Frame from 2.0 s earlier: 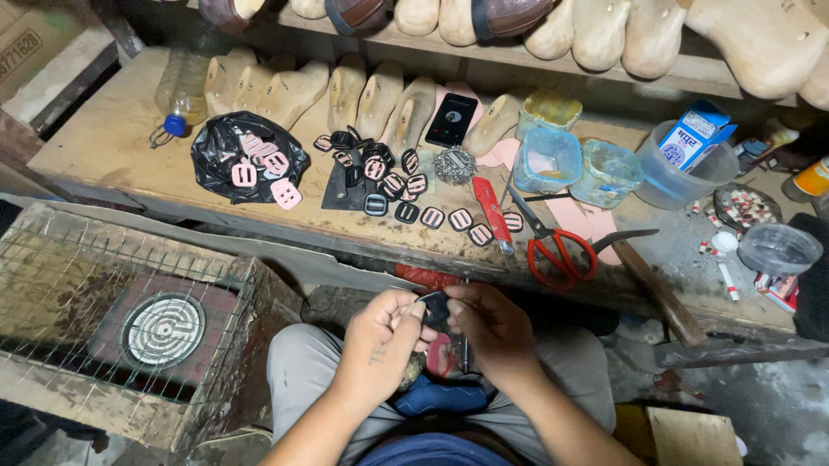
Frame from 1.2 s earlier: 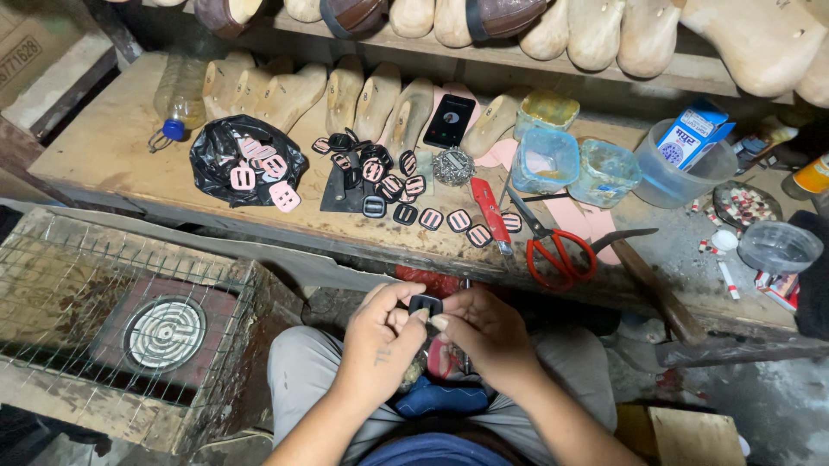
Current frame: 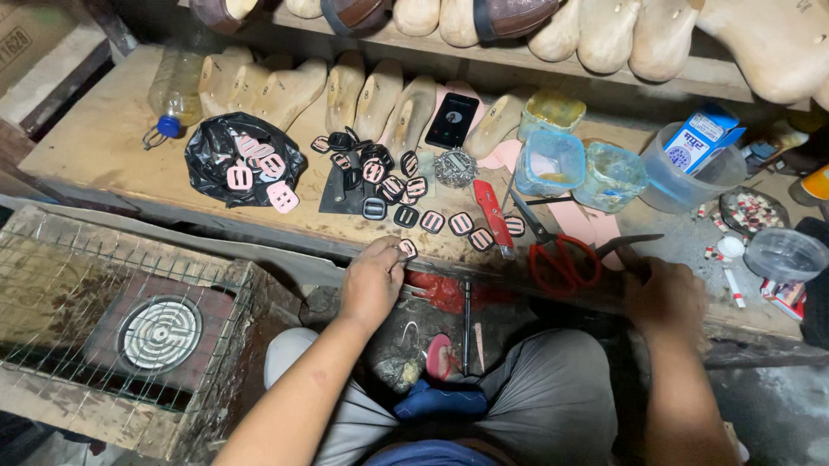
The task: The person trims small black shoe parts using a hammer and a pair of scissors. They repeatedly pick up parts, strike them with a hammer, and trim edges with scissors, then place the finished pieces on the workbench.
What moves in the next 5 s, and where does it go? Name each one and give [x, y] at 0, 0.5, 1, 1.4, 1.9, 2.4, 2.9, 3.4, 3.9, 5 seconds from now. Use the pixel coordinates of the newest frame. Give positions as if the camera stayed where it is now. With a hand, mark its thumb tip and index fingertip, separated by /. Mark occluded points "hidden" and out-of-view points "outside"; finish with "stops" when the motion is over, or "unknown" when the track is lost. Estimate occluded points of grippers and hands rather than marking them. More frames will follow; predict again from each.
black leather-covered buckle: [407, 249] [413, 248] [412, 249] [412, 249] [412, 248] [414, 249] [413, 251] [409, 262] [405, 275] [418, 289]
wooden-handled hammer: [652, 282] [679, 263] [490, 257] [464, 256] [466, 255] [465, 252] [457, 264] [479, 253] [489, 340] [491, 351]
left hand: [397, 263]/[403, 255] [410, 265]/[416, 250] [411, 266]/[403, 226] [408, 264]/[401, 227] [409, 261]/[395, 224] [409, 261]/[397, 227] [412, 260]/[397, 227] [404, 244]/[404, 236] [401, 278]/[406, 261] [413, 297]/[420, 276]
right hand: [628, 275]/[643, 265] [661, 255]/[684, 260] [464, 262]/[478, 232] [441, 255]/[424, 233] [456, 252]/[434, 233] [454, 257]/[445, 240] [442, 269]/[436, 241] [464, 269]/[468, 236] [449, 325]/[455, 288] [458, 340]/[450, 303]

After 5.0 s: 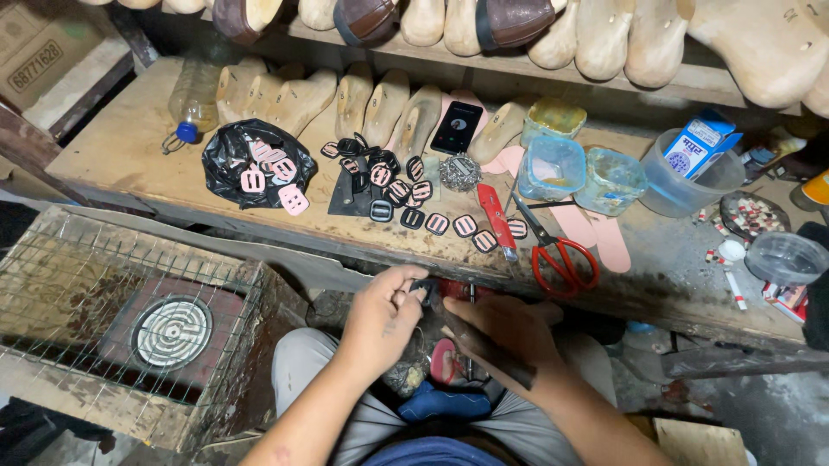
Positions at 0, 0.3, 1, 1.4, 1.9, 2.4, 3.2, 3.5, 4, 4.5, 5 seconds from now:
black leather-covered buckle: [422, 290] [427, 291] [436, 301] [428, 306] hidden hidden hidden [433, 310] [435, 321] [429, 279] [425, 246]
wooden-handled hammer: [492, 347] [488, 352] [487, 338] [497, 345] [479, 333] [472, 355] [469, 341] [495, 328] [476, 364] [501, 261] [469, 252]
left hand: [417, 297]/[425, 277] [411, 295]/[421, 271] [423, 306]/[442, 285] [423, 310]/[430, 290] [424, 317]/[435, 303] [414, 309]/[425, 295] [416, 309]/[429, 296] [418, 305]/[430, 294] [421, 313]/[435, 304] [414, 264]/[423, 251] [422, 263]/[416, 255]
right hand: [461, 339]/[454, 303] [458, 342]/[452, 304] [461, 338]/[458, 305] [461, 339]/[457, 308] [456, 338]/[450, 314] [448, 336]/[444, 330] [443, 328]/[447, 339] [467, 301]/[462, 298] [453, 323]/[454, 318] [477, 262]/[475, 240] [449, 256]/[446, 236]

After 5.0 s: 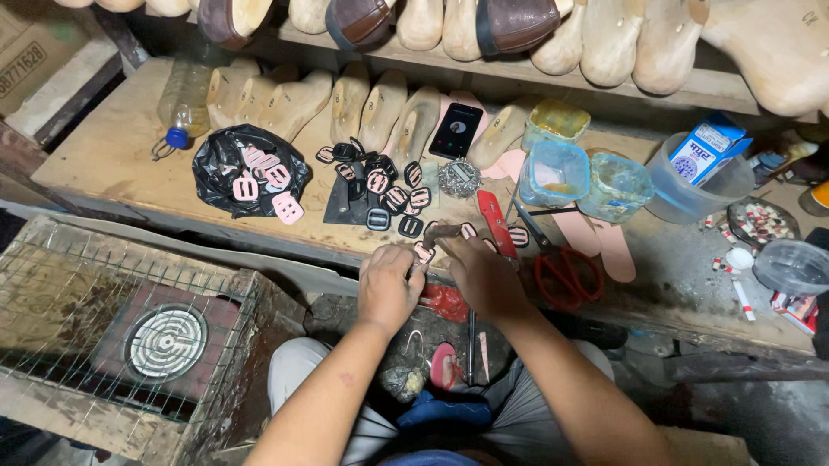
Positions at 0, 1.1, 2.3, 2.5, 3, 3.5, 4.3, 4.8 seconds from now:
black leather-covered buckle: [424, 252] [420, 254] [420, 252] [421, 251] [413, 235] [382, 191] stops
black leather-covered buckle: [434, 228] [434, 228] [434, 228] [434, 228] [434, 228] [434, 228] [440, 234] [422, 263]
wooden-handled hammer: [469, 259] [468, 256] [464, 250] [516, 253] [547, 263] [550, 259] [547, 263] [630, 265]
left hand: [421, 270]/[415, 262] [420, 269]/[408, 251] [426, 267]/[408, 256] [426, 266]/[412, 264] [398, 243]/[401, 258] [376, 203]/[382, 222] [434, 247]/[440, 223] [413, 266]/[419, 258]
right hand: [449, 263]/[446, 242] [452, 266]/[449, 250] [446, 257]/[446, 239] [495, 253]/[506, 229] [535, 247]/[529, 240] [536, 246]/[530, 245] [532, 250]/[528, 245] [605, 252]/[613, 235]

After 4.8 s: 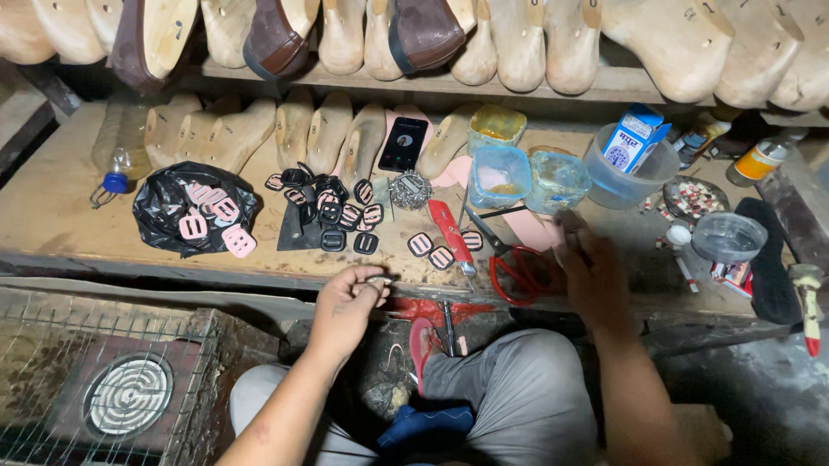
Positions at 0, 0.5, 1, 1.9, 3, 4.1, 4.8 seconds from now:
black leather-covered buckle: [383, 278] [370, 310] [361, 315] [390, 272] [399, 267] [389, 275] [393, 268]
wooden-handled hammer: [580, 254] [606, 271] [612, 278] stops
red utility knife: [452, 237] [452, 237] [452, 237] [444, 228] [447, 265] [449, 252] [431, 288]
left hand: [379, 282]/[384, 273] [369, 308]/[371, 289] [364, 312]/[353, 299] [395, 288]/[384, 272] [396, 283]/[394, 272] [400, 279]/[393, 278] [394, 281]/[394, 278]
right hand: [559, 244]/[566, 227] [590, 258]/[600, 241] [494, 263]/[495, 257] [462, 258]/[463, 264] [417, 268]/[416, 254] [421, 256]/[420, 249] [410, 277]/[410, 278]

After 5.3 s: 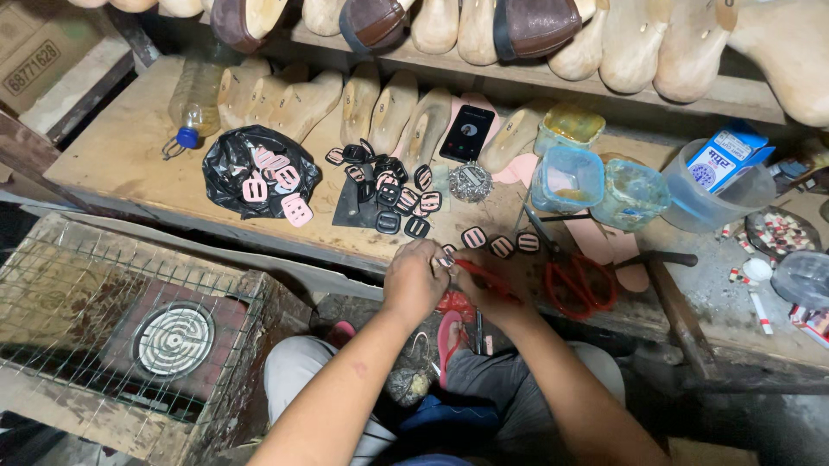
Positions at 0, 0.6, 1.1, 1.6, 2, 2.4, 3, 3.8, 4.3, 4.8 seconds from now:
black leather-covered buckle: [444, 261] [446, 263] [445, 260] [430, 315] [420, 338] [393, 310] [396, 291] [404, 298] stops
red utility knife: [484, 278] [488, 290] [495, 287] [518, 236] [488, 233] stops
red-handled scissors: [566, 269] [566, 269] [566, 269] [566, 269] [566, 269] [563, 264] [514, 339] [482, 369] [474, 360] [472, 362]
left hand: [439, 268]/[439, 258] [438, 249]/[429, 241] [435, 252]/[435, 241] [423, 316]/[434, 295] [409, 345]/[423, 326] [389, 327]/[386, 287] [385, 294]/[383, 273] [390, 293]/[400, 279] stops
right hand: [462, 271]/[456, 261] [463, 274]/[455, 260] [465, 277]/[463, 264] [485, 267]/[492, 267] [486, 247]/[499, 249] [562, 280]/[583, 267] [506, 368]/[498, 330] [496, 388]/[470, 376] [479, 377]/[472, 373] [475, 383]/[476, 384]

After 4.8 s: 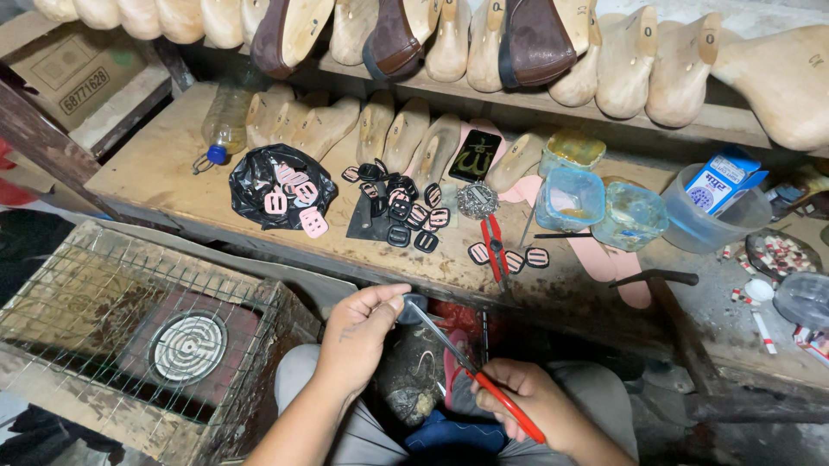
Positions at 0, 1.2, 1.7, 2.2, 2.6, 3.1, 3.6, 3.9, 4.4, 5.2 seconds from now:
red-handled scissors: [477, 374] [478, 383] [474, 390] [471, 394] [463, 393] [464, 400] [463, 394] [463, 396] stops
left hand: [398, 303]/[411, 293] [392, 295]/[404, 303] [393, 298]/[405, 311] [395, 298]/[405, 317] [397, 308]/[398, 290] [389, 308]/[399, 308] [390, 306]/[397, 308] [390, 308]/[398, 310] stops
right hand: [479, 398]/[480, 399] [480, 400]/[467, 396] [472, 405]/[470, 408] [472, 408]/[478, 414] [467, 412]/[460, 418] [482, 408]/[456, 423] [470, 401]/[454, 415] [464, 411]/[452, 415] stops

